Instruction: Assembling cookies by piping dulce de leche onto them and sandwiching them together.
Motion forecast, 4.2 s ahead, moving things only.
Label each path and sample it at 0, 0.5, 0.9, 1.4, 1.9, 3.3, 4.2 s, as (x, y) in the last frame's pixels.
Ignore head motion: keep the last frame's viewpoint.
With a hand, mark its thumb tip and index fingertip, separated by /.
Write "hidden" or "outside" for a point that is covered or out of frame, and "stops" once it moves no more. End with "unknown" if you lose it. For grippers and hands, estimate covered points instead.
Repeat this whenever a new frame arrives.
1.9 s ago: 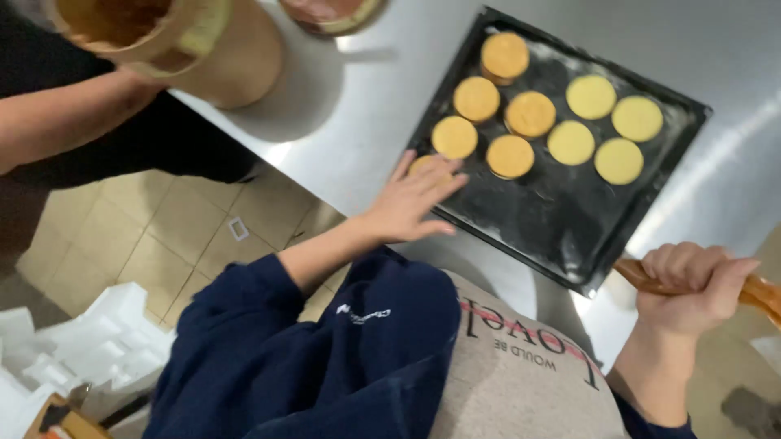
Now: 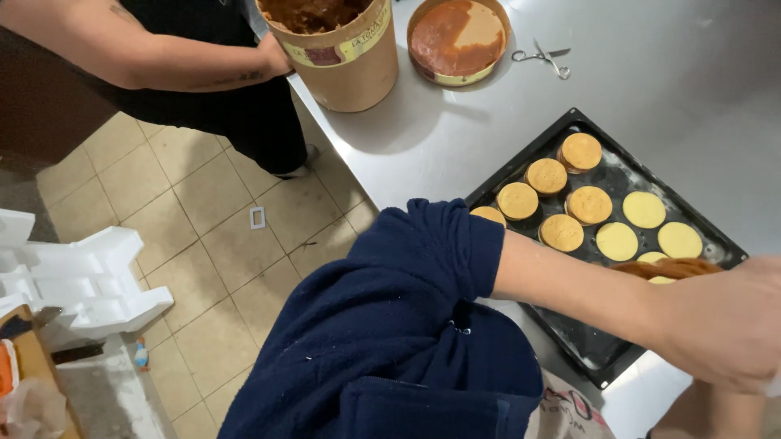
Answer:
piping bag of dulce de leche: (702, 271) (713, 260) (726, 266) (666, 267) (657, 275) (727, 351) (729, 355)
round pale yellow cookie: (643, 210) (643, 210) (643, 210) (643, 210) (643, 210) (599, 207) (595, 200)
left hand: (762, 373)/(756, 351) (766, 403)/outside (747, 403)/outside (680, 405)/(663, 388) (648, 409)/(639, 398) (599, 203)/(587, 184) (591, 215)/(590, 172)

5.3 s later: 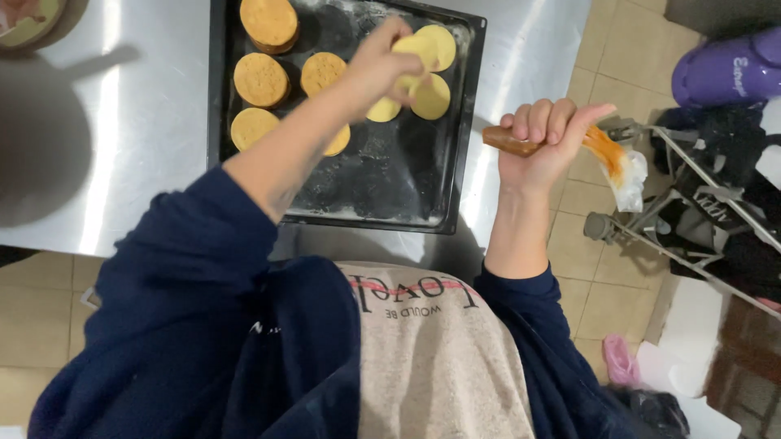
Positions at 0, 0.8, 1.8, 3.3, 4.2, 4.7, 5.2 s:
piping bag of dulce de leche: (580, 138) (575, 143) (584, 118) (598, 116) (603, 120) (589, 106) (552, 62)
round pale yellow cookie: (415, 55) (405, 132) (401, 138) (388, 139) (396, 161) (387, 173) (387, 173)
left hand: (423, 71)/(418, 44) (399, 90)/(443, 92) (400, 97)/(445, 97) (387, 90)/(442, 93) (396, 113)/(432, 130) (406, 123)/(397, 123) (522, 119)/(524, 73)
right hand: (616, 112)/(558, 140) (538, 106)/(489, 137) (538, 81)/(496, 119) (545, 77)/(506, 119) (603, 86)/(534, 131) (528, 78)/(499, 96) (427, 122)/(448, 68)

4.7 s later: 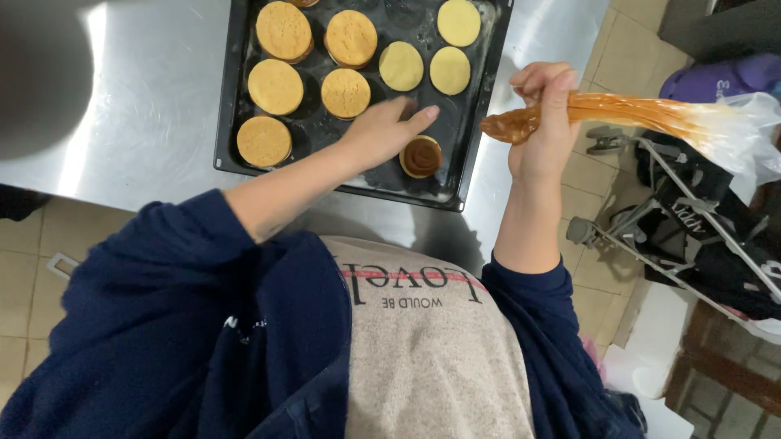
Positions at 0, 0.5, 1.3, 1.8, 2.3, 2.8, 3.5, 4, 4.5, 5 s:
piping bag of dulce de leche: (628, 112) (598, 63) (632, 67) (623, 67) (613, 75) (638, 100) (598, 95) (575, 171) (550, 187) (549, 192)
round pale yellow cookie: (421, 156) (421, 156) (421, 156) (421, 156) (421, 156) (421, 156) (421, 156) (421, 156) (426, 142) (432, 143)
left hand: (434, 108)/(419, 107) (562, 117)/(567, 71) (582, 96)/(615, 86) (589, 97)/(613, 79) (594, 100)/(618, 89) (606, 125)/(626, 108) (566, 156)/(604, 41) (393, 167)/(409, 114) (409, 170)/(420, 125) (416, 174)/(432, 120)
right hand: (572, 76)/(537, 92) (458, 109)/(487, 56) (489, 22)/(501, 40) (470, 30)/(472, 61) (453, 52)/(453, 83) (471, 71)/(461, 84) (457, 110)/(464, 79) (471, 128)/(477, 122) (468, 136)/(468, 129) (479, 138)/(479, 132)

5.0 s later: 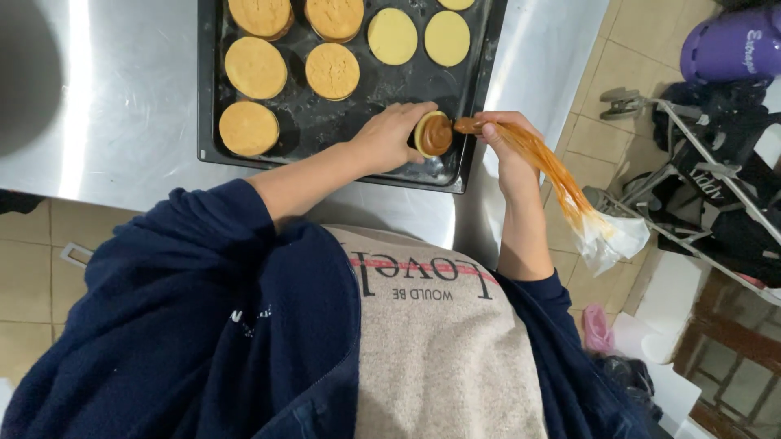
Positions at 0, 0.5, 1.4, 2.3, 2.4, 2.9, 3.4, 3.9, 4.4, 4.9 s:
piping bag of dulce de leche: (559, 178) (558, 179) (556, 172) (574, 198) (578, 201) (571, 196) (559, 193) (555, 190) (556, 188) (551, 198)
round pale yellow cookie: (432, 134) (436, 136) (445, 123) (450, 139) (451, 145) (445, 161) (434, 163) (429, 156) (427, 151) (429, 139)
left hand: (420, 162)/(435, 104) (421, 163)/(440, 108) (425, 145)/(434, 95) (397, 139)/(440, 95) (397, 143)/(442, 100) (395, 154)/(445, 122) (402, 156)/(446, 124) (414, 158)/(448, 113) (421, 155)/(449, 106) (433, 150)/(449, 96)
right hand: (485, 122)/(485, 116) (488, 125)/(490, 111) (497, 126)/(497, 114) (472, 153)/(489, 148) (473, 153)/(489, 149) (472, 140)/(491, 141) (469, 123)/(491, 127) (463, 125)/(475, 99) (468, 121)/(480, 112) (465, 122)/(478, 123)

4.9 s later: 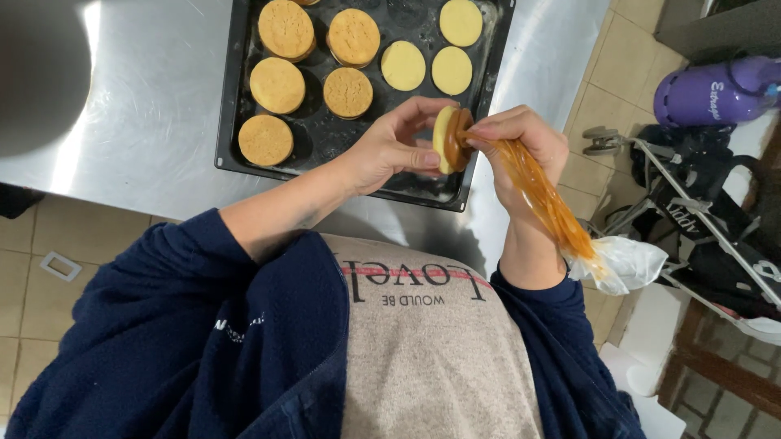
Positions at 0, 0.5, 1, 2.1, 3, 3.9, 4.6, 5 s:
piping bag of dulce de leche: (552, 205) (561, 215) (565, 165) (507, 118) stops
round pale yellow cookie: (450, 139) (439, 104) (394, 76) (364, 112) (359, 114) (372, 119) (359, 118) (361, 124)
round pale yellow cookie: (403, 65) (403, 65) (403, 65) (403, 65) (442, 67) (406, 111) (386, 110) (383, 121)
left hand: (440, 158)/(455, 110) (416, 117)/(429, 76) (341, 97)/(361, 51) (317, 110)/(374, 84) (340, 109)/(377, 82) (374, 119)/(396, 82) (334, 76)/(412, 81) (340, 78)/(419, 89)
right hand: (471, 133)/(483, 134) (481, 160)/(493, 150) (504, 241)/(506, 244) (411, 103)/(426, 35) (459, 84)/(469, 66) (434, 109)/(435, 76) (415, 107)/(408, 78) (411, 122)/(405, 95)

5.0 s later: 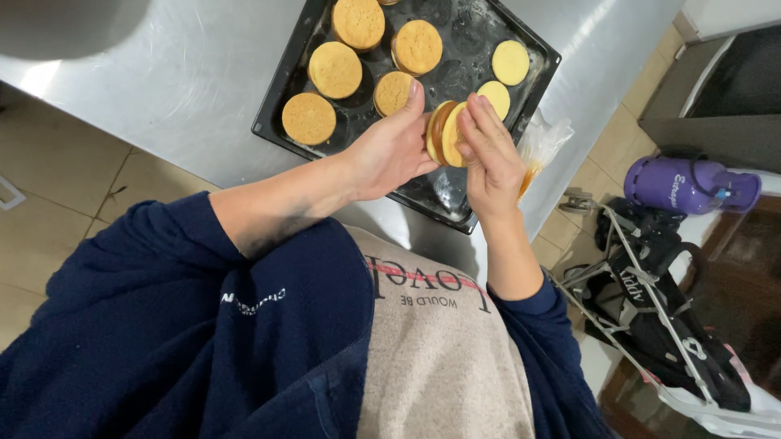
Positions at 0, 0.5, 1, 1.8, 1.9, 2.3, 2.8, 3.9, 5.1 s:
piping bag of dulce de leche: (539, 149) (539, 149) (539, 149) (467, 146) (450, 140) (376, 125) (333, 112) (301, 132) (228, 111)
round pale yellow cookie: (438, 133) (434, 138) (450, 167) (555, 161) stops
round pale yellow cookie: (454, 134) (446, 149) (453, 175) (566, 161) stops
left hand: (412, 84)/(473, 112) (441, 157)/(448, 134) (438, 183)/(452, 139) (448, 112)/(444, 115) (432, 119)/(426, 116) (373, 146)/(380, 159) (306, 135)/(311, 130) (210, 111)/(270, 105) (271, 123)/(283, 78)
right hand: (459, 140)/(461, 113) (516, 164)/(539, 136) (542, 191)/(563, 175) (468, 206)/(476, 182) (450, 202)/(461, 178) (382, 181)/(390, 149) (359, 89)/(337, 89) (367, 79)/(336, 97) (305, 27)/(247, 44)

